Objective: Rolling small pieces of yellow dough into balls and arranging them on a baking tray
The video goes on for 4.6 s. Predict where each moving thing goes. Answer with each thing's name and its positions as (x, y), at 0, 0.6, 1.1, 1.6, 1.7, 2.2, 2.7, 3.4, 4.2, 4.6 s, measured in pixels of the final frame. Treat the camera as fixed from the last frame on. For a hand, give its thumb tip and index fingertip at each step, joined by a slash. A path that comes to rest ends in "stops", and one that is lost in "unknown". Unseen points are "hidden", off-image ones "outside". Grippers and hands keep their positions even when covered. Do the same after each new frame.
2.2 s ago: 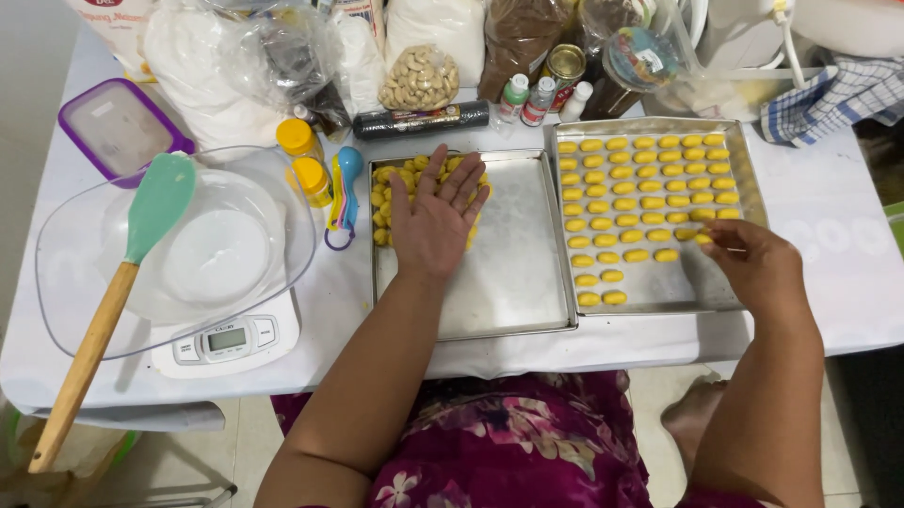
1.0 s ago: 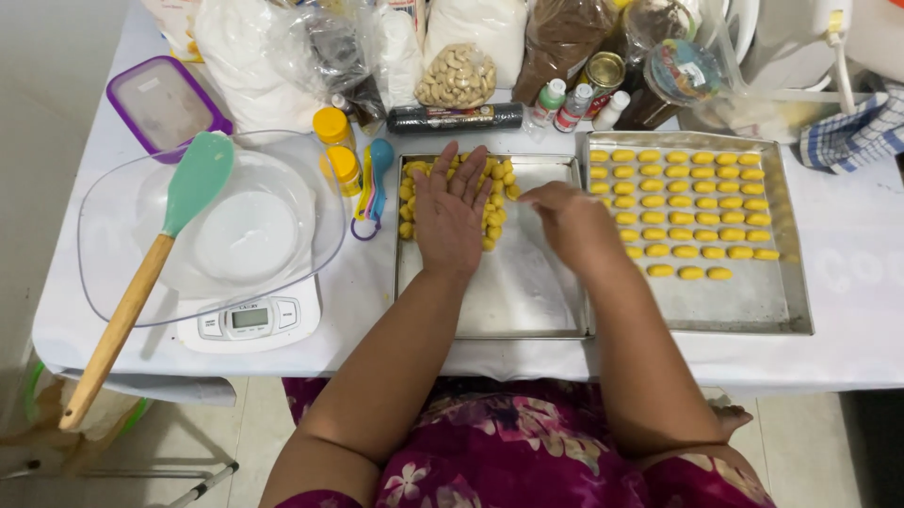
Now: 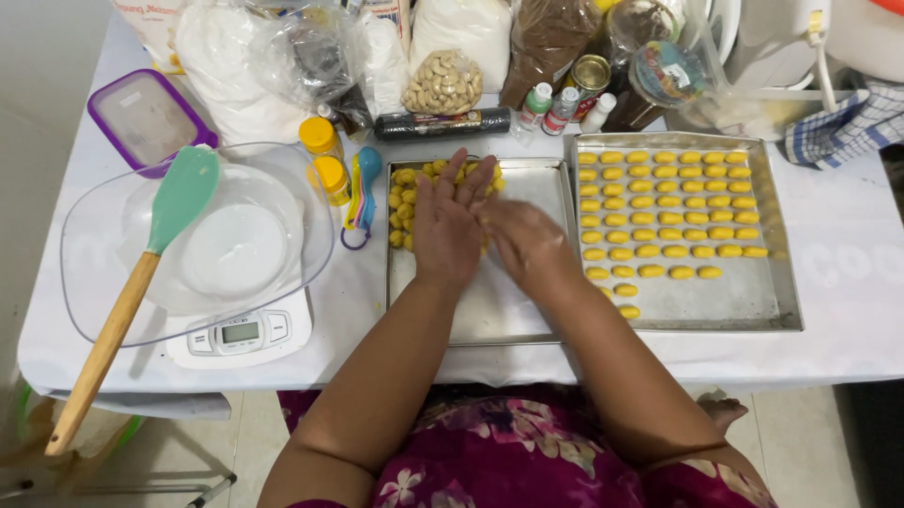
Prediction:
yellow dough piece: (490, 215) (458, 231) (461, 228) (465, 225) (465, 225) (465, 224) (465, 223) (464, 228) hidden hidden
left hand: (417, 175)/(463, 149) (392, 178)/(452, 144) (406, 180)/(469, 148) (413, 179)/(481, 151) (390, 181)/(453, 143) (410, 180)/(480, 151) (407, 181)/(472, 152) (419, 184)/(486, 155) (401, 175)/(471, 145) (404, 175)/(470, 145)
right hand: (483, 227)/(474, 212) (465, 254)/(462, 211) (448, 283)/(434, 235) (469, 250)/(463, 204) (456, 268)/(447, 227) (440, 297)/(427, 249) (467, 248)/(466, 202) (463, 252)/(458, 205) (446, 287)/(433, 247) (442, 293)/(427, 250)

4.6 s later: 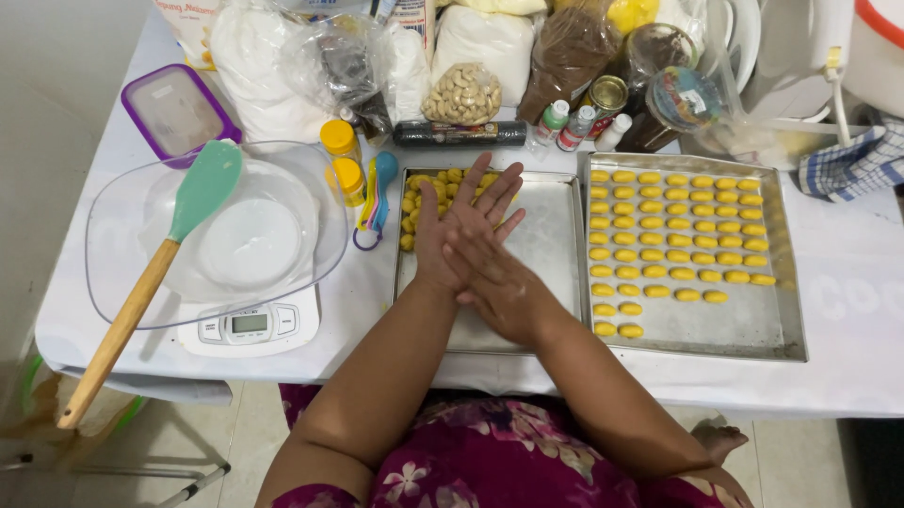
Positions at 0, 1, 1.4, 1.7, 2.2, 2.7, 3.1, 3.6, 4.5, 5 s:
yellow dough piece: hidden (503, 253) (773, 270) (750, 297) (741, 298) stops
left hand: (422, 179)/(488, 155) (423, 186)/(476, 159) (428, 189)/(477, 164) (430, 188)/(477, 166) (426, 189)/(468, 167) (430, 192)/(457, 163) (431, 192)/(458, 164) (437, 189)/(468, 165) (415, 182)/(476, 152) (432, 184)/(496, 160)
right hand: (451, 297)/(439, 254) (496, 266)/(497, 235) (761, 277)/(776, 263) (756, 307)/(752, 290) (748, 308)/(750, 285) (562, 206)/(544, 190) (506, 198)/(502, 182) (559, 206)/(551, 186) (444, 292)/(431, 253) (469, 251)/(466, 204)

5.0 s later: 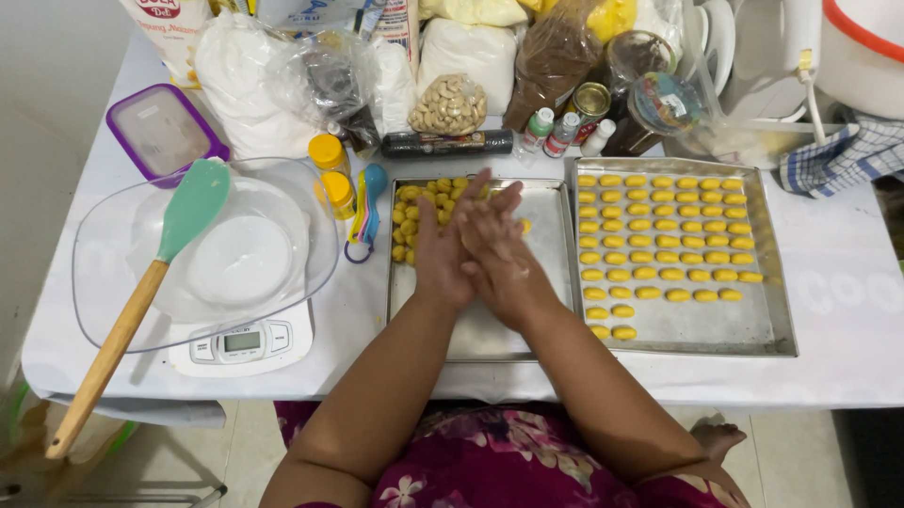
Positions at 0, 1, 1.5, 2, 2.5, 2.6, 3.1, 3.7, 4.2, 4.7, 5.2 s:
left hand: (422, 197)/(485, 171) (427, 198)/(491, 173) (415, 199)/(477, 175) (402, 197)/(458, 164) (417, 199)/(481, 173) (417, 201)/(482, 173) (395, 199)/(452, 165) (416, 203)/(477, 176) (390, 204)/(446, 167) (414, 199)/(469, 171) (406, 191)/(475, 167)
right hand: (462, 262)/(457, 215) (437, 307)/(425, 267) (459, 266)/(453, 227) (448, 293)/(435, 254) (441, 298)/(431, 257) (464, 262)/(463, 216) (447, 292)/(437, 252) (459, 266)/(453, 221) (464, 276)/(454, 236) (442, 305)/(426, 261) (435, 283)/(433, 251)

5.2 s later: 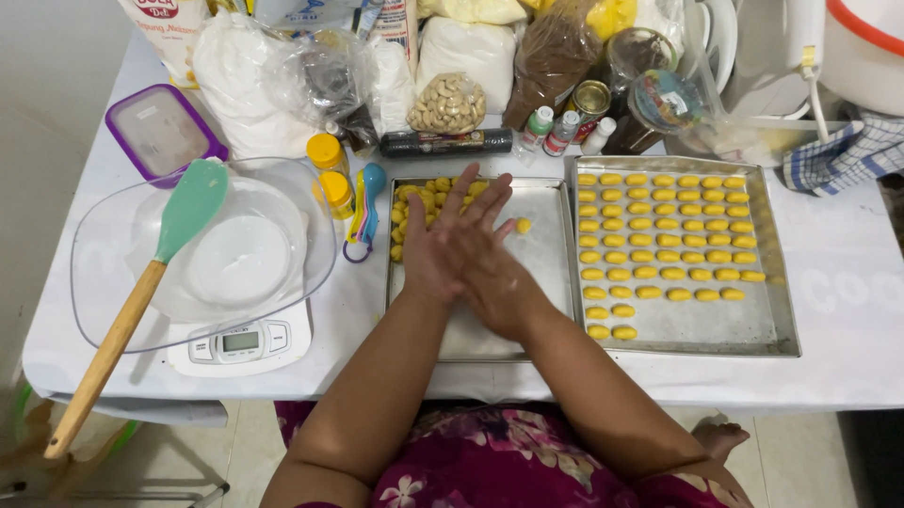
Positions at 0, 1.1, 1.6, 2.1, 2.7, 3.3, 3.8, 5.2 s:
yellow dough piece: hidden hidden (457, 240) (496, 259) (774, 288) (762, 294) stops
left hand: (406, 190)/(475, 166) (404, 192)/(467, 164) (408, 195)/(469, 165) (402, 202)/(448, 173) (412, 204)/(454, 179) (413, 204)/(450, 180) (410, 197)/(447, 175) (416, 199)/(483, 172)
right hand: (435, 282)/(433, 250) (439, 290)/(430, 247) (475, 240)/(468, 203) (484, 271)/(487, 239) (777, 296)/(775, 281) (775, 303)/(762, 280) (562, 237)/(543, 225) (467, 269)/(459, 228)

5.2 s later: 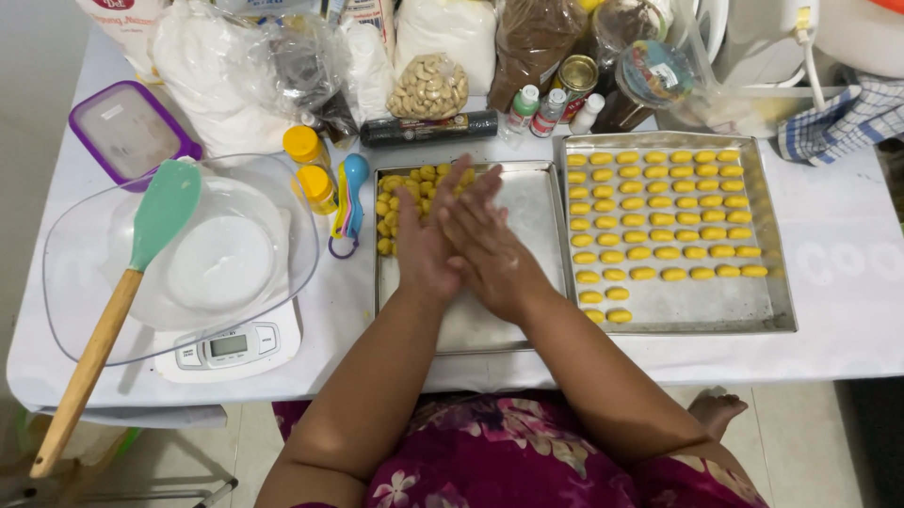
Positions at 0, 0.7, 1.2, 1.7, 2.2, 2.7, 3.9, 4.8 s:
left hand: (395, 190)/(464, 157) (402, 188)/(466, 161) (374, 190)/(432, 152) (397, 185)/(450, 156) (411, 188)/(468, 160) (379, 191)/(442, 152) (378, 190)/(435, 155) (385, 189)/(444, 155)
right hand: (451, 260)/(441, 217) (441, 267)/(430, 222) (450, 266)/(437, 229) (428, 300)/(409, 261) (448, 258)/(438, 214) (451, 260)/(445, 215) (449, 261)/(442, 223) (436, 299)/(418, 259)

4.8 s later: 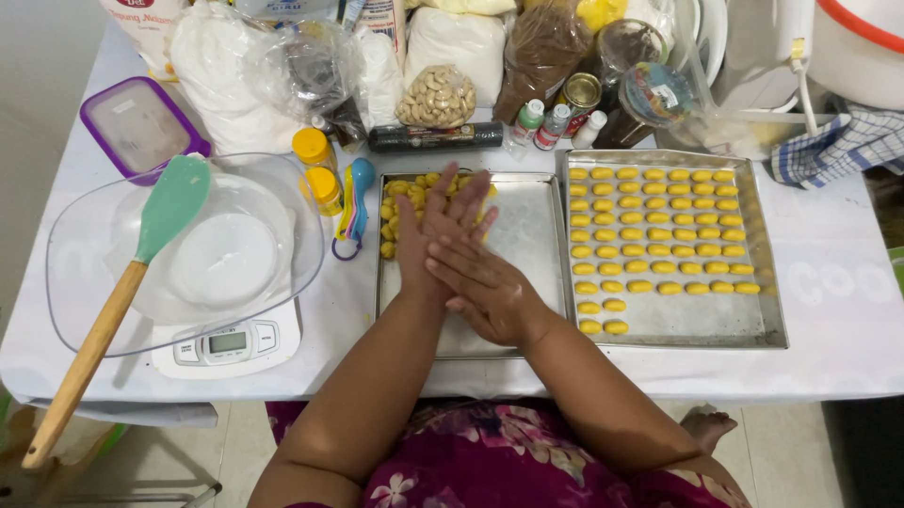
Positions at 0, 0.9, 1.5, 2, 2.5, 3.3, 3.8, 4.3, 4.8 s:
left hand: (395, 193)/(454, 164) (411, 195)/(470, 171) (395, 198)/(452, 167) (396, 197)/(454, 167) (404, 194)/(462, 168) (400, 193)/(456, 168) (405, 194)/(466, 170) (423, 195)/(487, 178) (393, 189)/(462, 161)
right hand: (442, 303)/(425, 262) (437, 292)/(427, 251) (456, 263)/(451, 223) (453, 284)/(441, 248) (445, 286)/(433, 247) (443, 289)/(432, 257) (444, 294)/(430, 256) (446, 268)/(440, 239) (437, 283)/(425, 247)

